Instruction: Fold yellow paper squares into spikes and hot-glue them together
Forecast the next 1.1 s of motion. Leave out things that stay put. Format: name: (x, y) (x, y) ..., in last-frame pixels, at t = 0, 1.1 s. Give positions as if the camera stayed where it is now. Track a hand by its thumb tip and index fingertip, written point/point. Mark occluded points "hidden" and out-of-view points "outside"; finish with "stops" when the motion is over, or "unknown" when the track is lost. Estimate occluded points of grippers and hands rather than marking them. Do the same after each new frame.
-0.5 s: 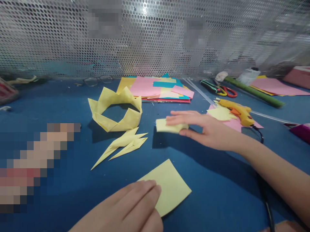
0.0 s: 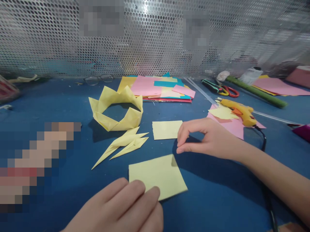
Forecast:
yellow paper square: (157, 179) (164, 177)
left hand: (147, 211)/(154, 207) (143, 196)/(160, 194)
right hand: (178, 151)/(181, 150) (184, 201)/(181, 193)

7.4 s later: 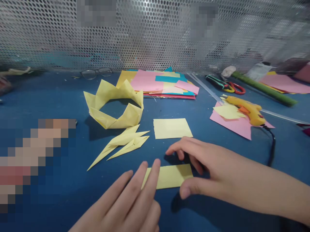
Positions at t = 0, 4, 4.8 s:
yellow paper square: (167, 177) (179, 189) (181, 194)
left hand: (154, 218)/(145, 204) (153, 203)/(157, 184) (151, 200)/(158, 183)
right hand: (176, 191)/(170, 165) (175, 170)/(171, 179) (171, 165)/(166, 166)

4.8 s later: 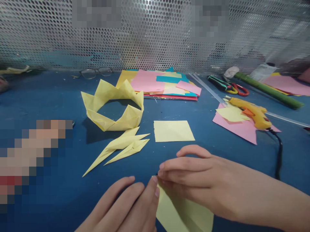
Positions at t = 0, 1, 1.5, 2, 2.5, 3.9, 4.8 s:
yellow paper square: (183, 206) (179, 204) (177, 190) (183, 179) (178, 172) (179, 164) (179, 163)
right hand: (172, 171)/(166, 172) (171, 206)/(174, 199) (171, 198)/(165, 192) (185, 174)/(177, 175) (180, 197)/(179, 203) (184, 185)/(177, 189) (172, 181)/(182, 183)

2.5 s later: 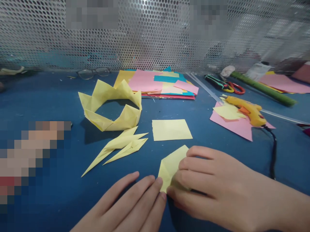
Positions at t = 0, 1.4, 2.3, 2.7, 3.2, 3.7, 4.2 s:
yellow paper square: (175, 169) (177, 162) (176, 160) (178, 160) (178, 160) (182, 159) (184, 162)
left hand: (151, 211)/(165, 197) (160, 215)/(166, 187) (158, 220)/(166, 190) (161, 219)/(168, 190) (155, 204)/(172, 186) (153, 207)/(171, 182) (151, 214)/(171, 186)
right hand: (177, 192)/(176, 199) (182, 181)/(174, 186) (170, 178)/(180, 179) (175, 167)/(188, 171) (177, 164)/(190, 170) (178, 174)/(196, 166) (192, 166)/(181, 161)

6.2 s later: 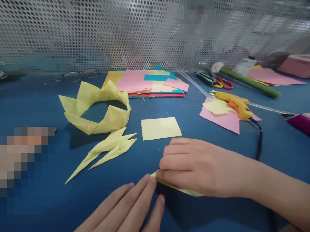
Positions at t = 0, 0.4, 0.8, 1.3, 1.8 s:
yellow paper square: (178, 186) (184, 188) (183, 186) (185, 180) (185, 180)
right hand: (162, 178)/(171, 182) (164, 181)/(170, 183) (172, 173)/(179, 178) (173, 172)/(187, 170) (182, 151)/(184, 150)

